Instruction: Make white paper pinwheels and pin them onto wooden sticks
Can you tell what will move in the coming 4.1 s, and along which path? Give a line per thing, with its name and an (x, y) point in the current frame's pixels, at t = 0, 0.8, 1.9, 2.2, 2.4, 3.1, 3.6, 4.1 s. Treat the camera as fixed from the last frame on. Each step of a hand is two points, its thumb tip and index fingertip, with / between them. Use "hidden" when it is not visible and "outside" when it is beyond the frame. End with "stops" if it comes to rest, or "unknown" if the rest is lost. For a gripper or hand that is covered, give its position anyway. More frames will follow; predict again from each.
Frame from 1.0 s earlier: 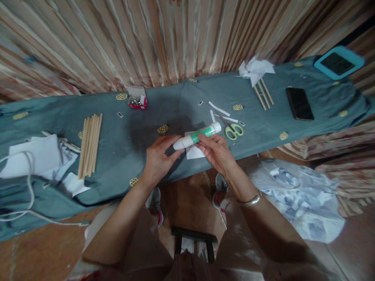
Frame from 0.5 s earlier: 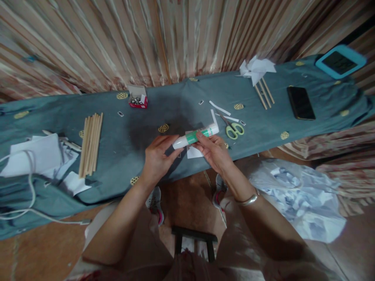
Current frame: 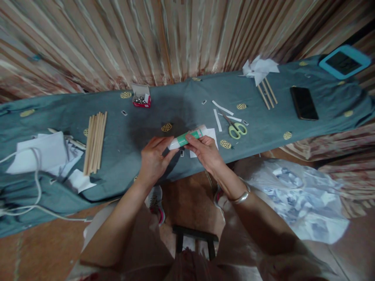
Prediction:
green and white glue tube: (187, 138) (152, 135) stops
white pinwheel paper square: (203, 143) (203, 143) (208, 138) (208, 146) (208, 148) stops
left hand: (178, 148)/(175, 139) (149, 142)/(146, 138) (205, 155)/(206, 153) (202, 162)/(206, 161) (203, 164)/(206, 163) (204, 165)/(206, 164) (204, 167)/(209, 162) (205, 167)/(208, 165)
right hand: (186, 136)/(186, 139) (196, 137)/(193, 135) (218, 156)/(211, 143) (213, 160)/(212, 156) (212, 162)/(212, 160) (212, 163)/(210, 160) (210, 159)/(209, 160) (208, 158)/(209, 158)

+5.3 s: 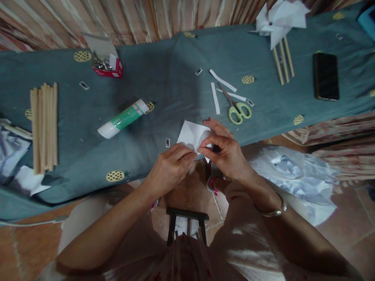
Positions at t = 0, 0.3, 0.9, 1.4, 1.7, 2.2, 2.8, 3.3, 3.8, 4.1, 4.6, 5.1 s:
white pinwheel paper square: (194, 140) (193, 139) (194, 137) (192, 139) (187, 134) (186, 136) (196, 140) stops
left hand: (193, 158)/(196, 158) (194, 159)/(197, 158) (193, 158)/(197, 157) (186, 152)/(189, 152) (178, 141)/(184, 137) (192, 154)/(192, 150) (192, 160)/(195, 159) (192, 162)/(200, 156) (192, 160)/(197, 156) stops
right hand: (200, 149)/(200, 150) (200, 148)/(195, 147) (202, 152)/(192, 149) (215, 144)/(203, 134) (210, 146)/(201, 139) (209, 154)/(200, 146) (202, 156)/(199, 157) (200, 149)/(198, 151) (198, 148)/(197, 150) (198, 147)/(198, 150) (199, 148)/(198, 150) (199, 148)/(194, 147)

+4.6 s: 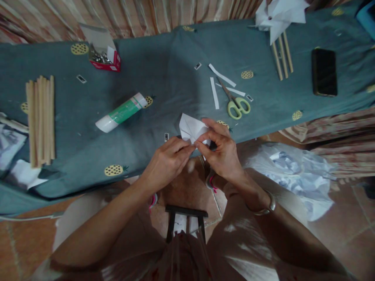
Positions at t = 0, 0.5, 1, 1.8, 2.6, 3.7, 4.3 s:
left hand: (191, 153)/(196, 150) (191, 154)/(196, 149) (191, 153)/(195, 151) (186, 149)/(189, 146) (191, 151)/(192, 146) (187, 155)/(191, 154) (189, 157)/(194, 155)
right hand: (198, 143)/(197, 145) (198, 142)/(192, 141) (198, 147)/(189, 141) (212, 139)/(201, 122) (209, 146)/(196, 139) (201, 150)/(199, 152) (196, 146)/(195, 147)

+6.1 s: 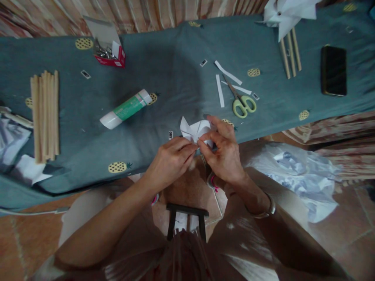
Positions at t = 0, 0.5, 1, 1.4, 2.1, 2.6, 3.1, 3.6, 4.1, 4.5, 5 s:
right hand: (201, 141)/(199, 142) (201, 142)/(199, 142) (201, 143)/(198, 141) (202, 144)/(195, 139) (202, 149)/(189, 139) (217, 141)/(207, 129) (217, 146)/(207, 139) (221, 151)/(209, 140) (217, 156)/(208, 142) (208, 154)/(196, 135) (203, 152)/(194, 137)

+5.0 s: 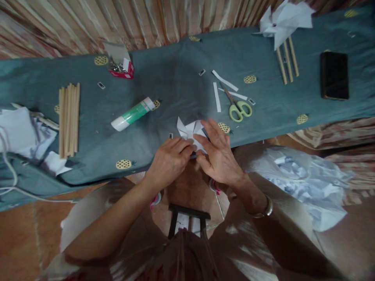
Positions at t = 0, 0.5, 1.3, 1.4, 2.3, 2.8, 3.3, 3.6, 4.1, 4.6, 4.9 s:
left hand: (191, 152)/(193, 150) (188, 152)/(191, 151) (192, 152)/(196, 149) (192, 151)/(196, 149) (191, 150)/(195, 150) (190, 150)/(195, 151) (190, 149)/(195, 150) (189, 149)/(195, 150) (189, 150)/(194, 150) (182, 150)/(189, 147) (180, 149)/(186, 146)
right hand: (200, 153)/(191, 139) (203, 157)/(200, 152) (199, 143)/(197, 146) (198, 143)/(196, 145) (198, 145)/(197, 144) (197, 145)/(196, 145) (204, 144)/(191, 140) (203, 146)/(192, 143) (196, 146)/(187, 141) (196, 146)/(185, 142) (200, 146)/(189, 141)

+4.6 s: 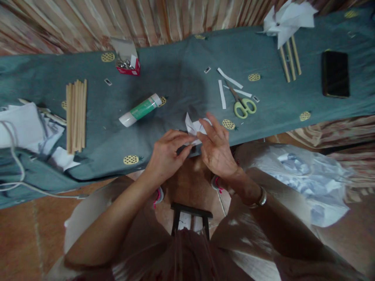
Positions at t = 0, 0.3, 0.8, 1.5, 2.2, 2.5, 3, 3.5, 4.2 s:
left hand: (189, 145)/(196, 142) (187, 143)/(193, 140) (186, 143)/(191, 139) (194, 143)/(198, 139) (195, 146)/(199, 144) (195, 144)/(200, 142) (194, 143)/(199, 142) (193, 143)/(199, 142) (181, 136)/(183, 130)
right hand: (202, 141)/(191, 138) (206, 141)/(195, 136) (210, 136)/(200, 130) (202, 140)/(202, 143) (200, 139)/(201, 143) (203, 139)/(202, 142) (205, 138)/(202, 138) (204, 139)/(194, 135) (199, 143)/(192, 139)

